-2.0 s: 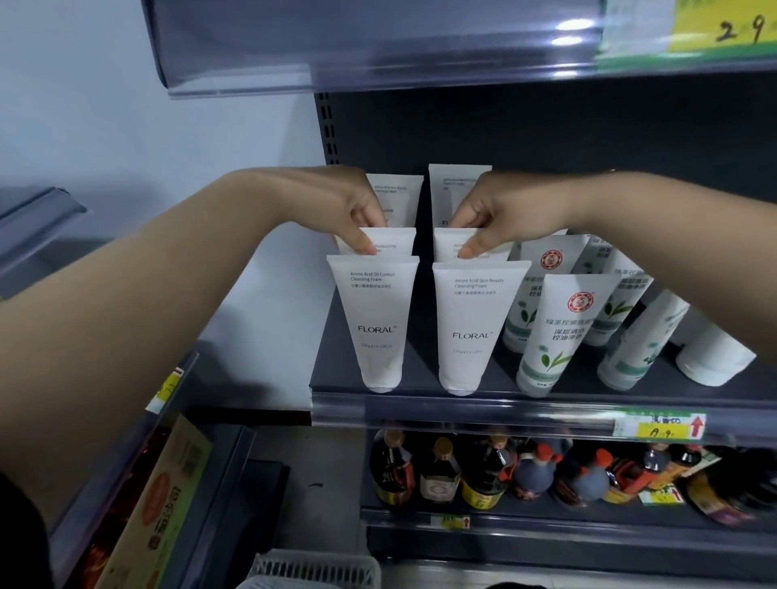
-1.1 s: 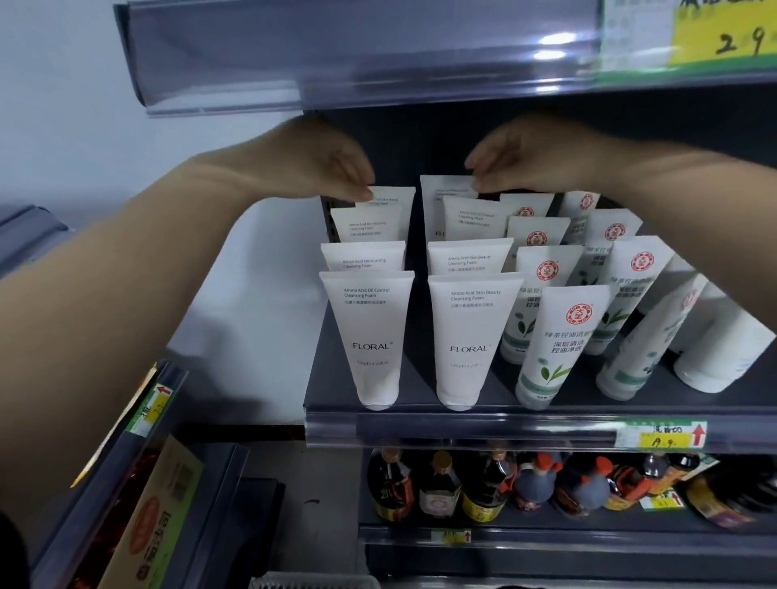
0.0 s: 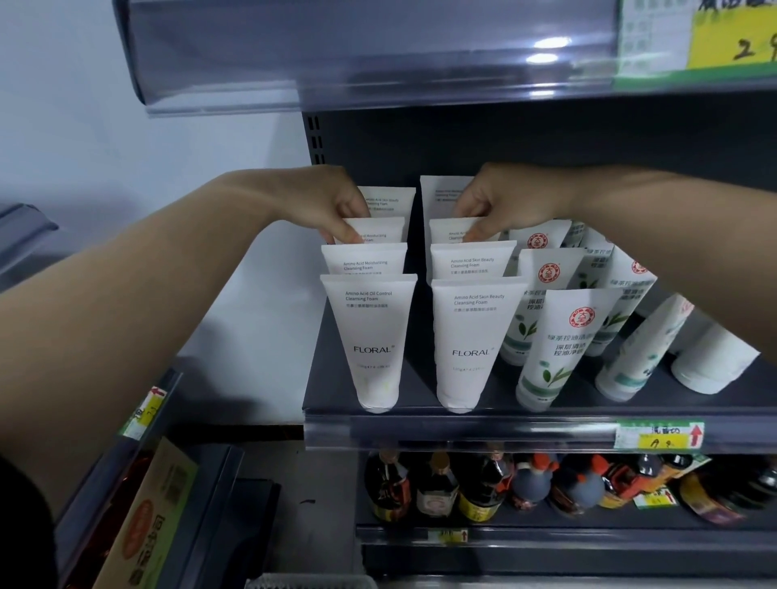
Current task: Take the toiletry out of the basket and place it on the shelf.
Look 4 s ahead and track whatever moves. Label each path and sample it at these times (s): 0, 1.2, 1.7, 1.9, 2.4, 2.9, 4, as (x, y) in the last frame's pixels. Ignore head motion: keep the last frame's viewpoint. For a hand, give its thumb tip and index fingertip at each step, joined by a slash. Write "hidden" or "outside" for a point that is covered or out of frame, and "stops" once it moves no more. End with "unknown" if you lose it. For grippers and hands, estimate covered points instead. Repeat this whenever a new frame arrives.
white FLORAL tube: (388, 203) (383, 203) (376, 206) (375, 208) (374, 208) stops
white FLORAL tube: (443, 197) (444, 201) (450, 206) (449, 208) (449, 209) (460, 207) (460, 207)
white tube with teal print: (647, 347) (647, 347) (647, 347) (647, 347) (647, 347) (647, 347) (660, 339)
left hand: (359, 243)/(371, 240) (369, 206)/(372, 200) (359, 215)/(364, 211) (357, 218)/(363, 215) (356, 216)/(363, 214) (357, 174)/(359, 170) (595, 319)/(588, 291)
right hand: (464, 242)/(449, 236) (448, 200)/(443, 189) (455, 215)/(448, 209) (457, 217)/(447, 212) (459, 218)/(448, 213) (470, 180)/(455, 165) (679, 315)/(650, 285)

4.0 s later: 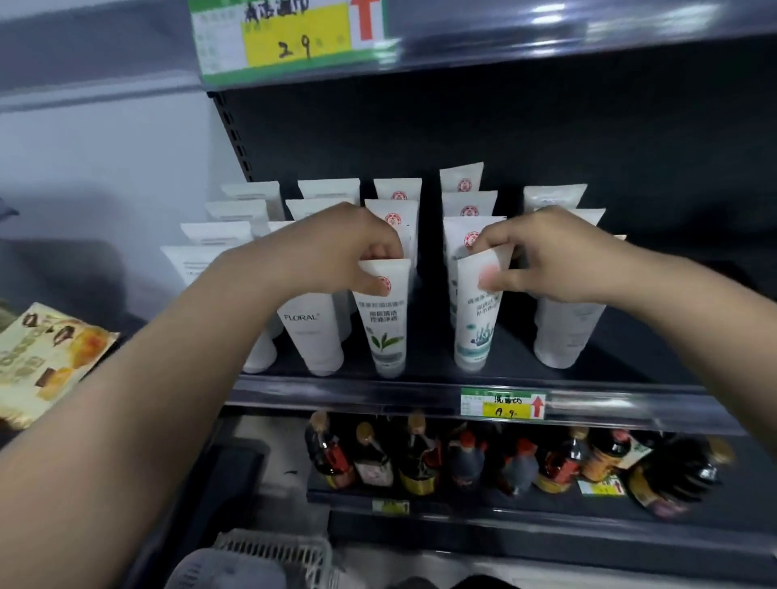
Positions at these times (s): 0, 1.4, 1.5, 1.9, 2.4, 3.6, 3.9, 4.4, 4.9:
white tube with teal print: (469, 236) (469, 236) (469, 236) (469, 236) (472, 241) (473, 251) (480, 253) stops
left hand: (393, 287)/(400, 263) (400, 291)/(403, 276) (401, 293)/(406, 278) (392, 233)/(406, 212) (391, 253)/(389, 242) (395, 263)/(399, 262) (408, 221)/(410, 219) (392, 219)/(400, 205) (390, 223)/(401, 218)
right hand: (476, 286)/(463, 258) (470, 287)/(463, 276) (472, 290)/(460, 272) (474, 219)/(472, 194) (465, 239)/(459, 228) (474, 262)/(468, 258) (462, 226)/(462, 222) (462, 215)/(459, 198) (471, 222)/(470, 219)

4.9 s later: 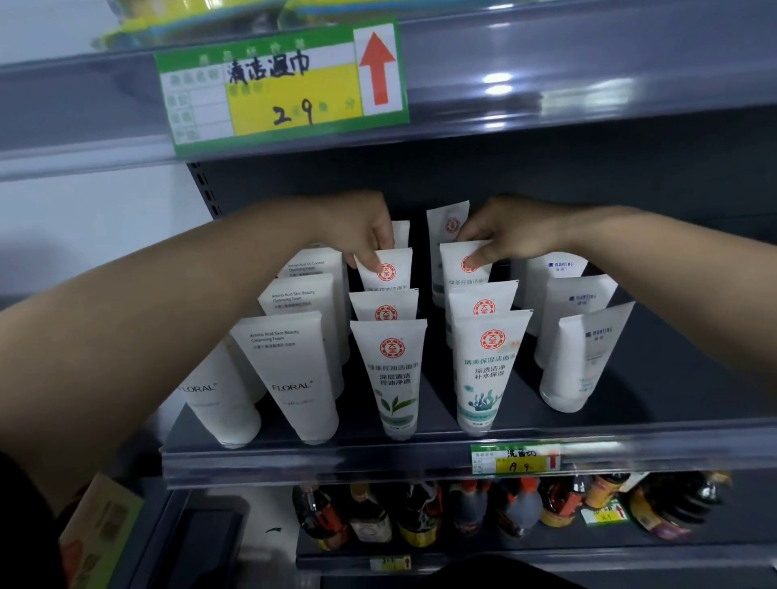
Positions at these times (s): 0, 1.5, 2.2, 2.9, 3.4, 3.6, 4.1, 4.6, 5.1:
white tube with green leaf print: (399, 233) (399, 233) (387, 243) (392, 255) (394, 256) (389, 256) hidden hidden hidden
white tube with teal print: (448, 223) (448, 223) (452, 234) (461, 250) (464, 250) (476, 250) stops
left hand: (381, 271)/(392, 264) (393, 205)/(398, 185) (385, 239)/(390, 233) (393, 260)/(396, 254) (393, 264)/(395, 259) (403, 233)/(402, 233) (482, 246)/(485, 245) (598, 257)/(594, 239) (567, 286)/(559, 275)
right hand: (466, 265)/(463, 261) (456, 216)/(447, 200) (453, 228)/(447, 220) (466, 258)/(460, 258) (469, 259)/(461, 255) (470, 234)/(460, 227) (586, 277)/(576, 263) (608, 329)/(597, 312) (623, 331)/(611, 321)

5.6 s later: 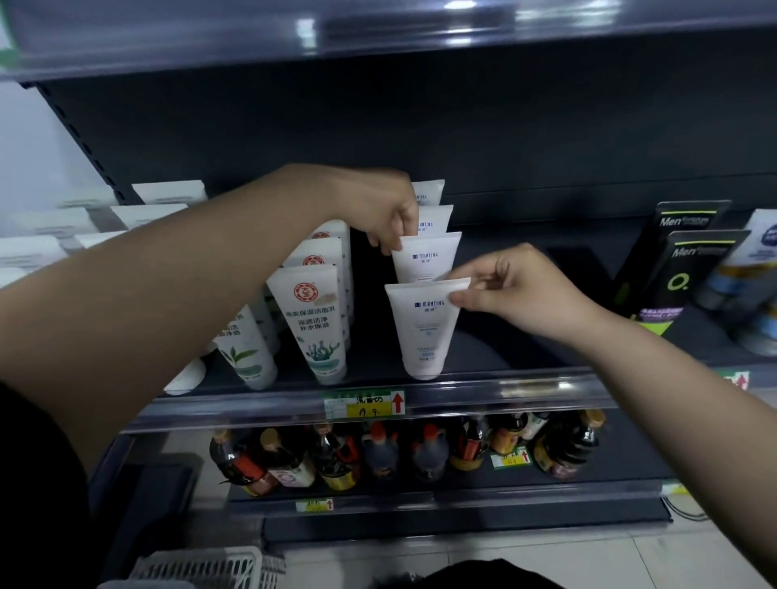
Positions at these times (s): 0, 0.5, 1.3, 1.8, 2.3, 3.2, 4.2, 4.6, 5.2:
white tube with blue logo: (432, 222) (432, 222) (432, 222) (420, 231) (421, 241) (422, 238) (430, 237) stops
white tube with blue logo: (427, 193) (427, 193) (427, 193) (417, 197) (416, 206) (419, 214) (431, 212) stops
black and green Men tube: (680, 281) (680, 281) (680, 281) (680, 281) (680, 281) (680, 281) (680, 281) (700, 287) (691, 297)
NIVEA Men tube: (762, 325) (762, 325) (762, 325) (762, 325) (762, 325) (762, 325) (762, 325) (762, 325) (775, 297)
left hand: (399, 248)/(407, 249) (394, 255)/(407, 259) (391, 172)/(396, 154) (386, 186)/(399, 179) (391, 193)/(403, 191) (393, 210)/(409, 208) (624, 175)/(621, 158) (688, 245)/(693, 221) (677, 294)/(693, 281)
right hand: (447, 301)/(438, 289) (449, 303)/(441, 286) (456, 207)/(459, 191) (440, 220)/(436, 211) (442, 235)/(432, 227) (445, 237)/(431, 222) (665, 214)/(657, 201) outside outside

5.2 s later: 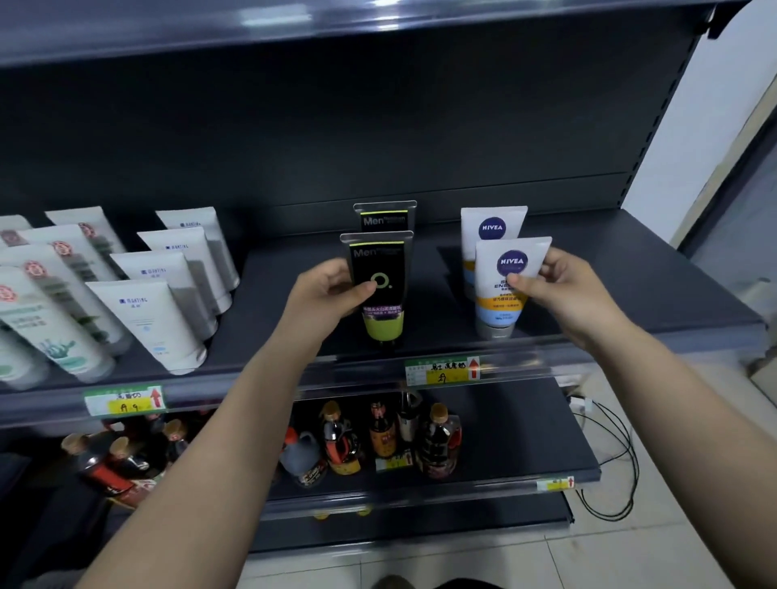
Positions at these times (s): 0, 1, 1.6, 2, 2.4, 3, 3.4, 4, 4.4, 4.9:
left hand: (373, 284)/(377, 272) (377, 286)/(381, 275) (329, 207)/(336, 205) (364, 210)/(369, 203) (372, 218)/(381, 227) (363, 228)/(370, 236) (363, 230)/(370, 239) (314, 221)/(315, 206) (206, 262)/(201, 239) (139, 353)/(131, 336)
right hand: (504, 280)/(503, 258) (502, 284)/(496, 263) (546, 202)/(536, 201) (503, 215)/(507, 203) (500, 215)/(493, 218) (500, 220)/(490, 230) (501, 225)/(492, 234) (528, 164)/(532, 169) (344, 206)/(349, 203) (243, 313)/(257, 303)

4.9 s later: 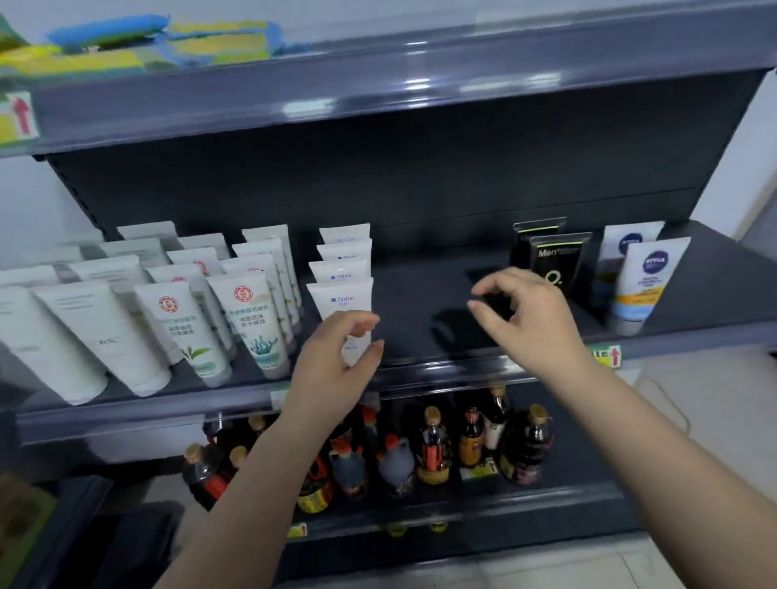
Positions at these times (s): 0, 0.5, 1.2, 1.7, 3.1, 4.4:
left hand: (380, 339)/(382, 322) (333, 384)/(331, 367) (96, 478)/(97, 438) (62, 423)/(73, 393) (0, 313)/outside outside
right hand: (469, 301)/(471, 295) (427, 395)/(437, 379) (234, 438)/(246, 406) (192, 381)/(206, 354) (76, 310)/(114, 287) (74, 306)/(98, 275)

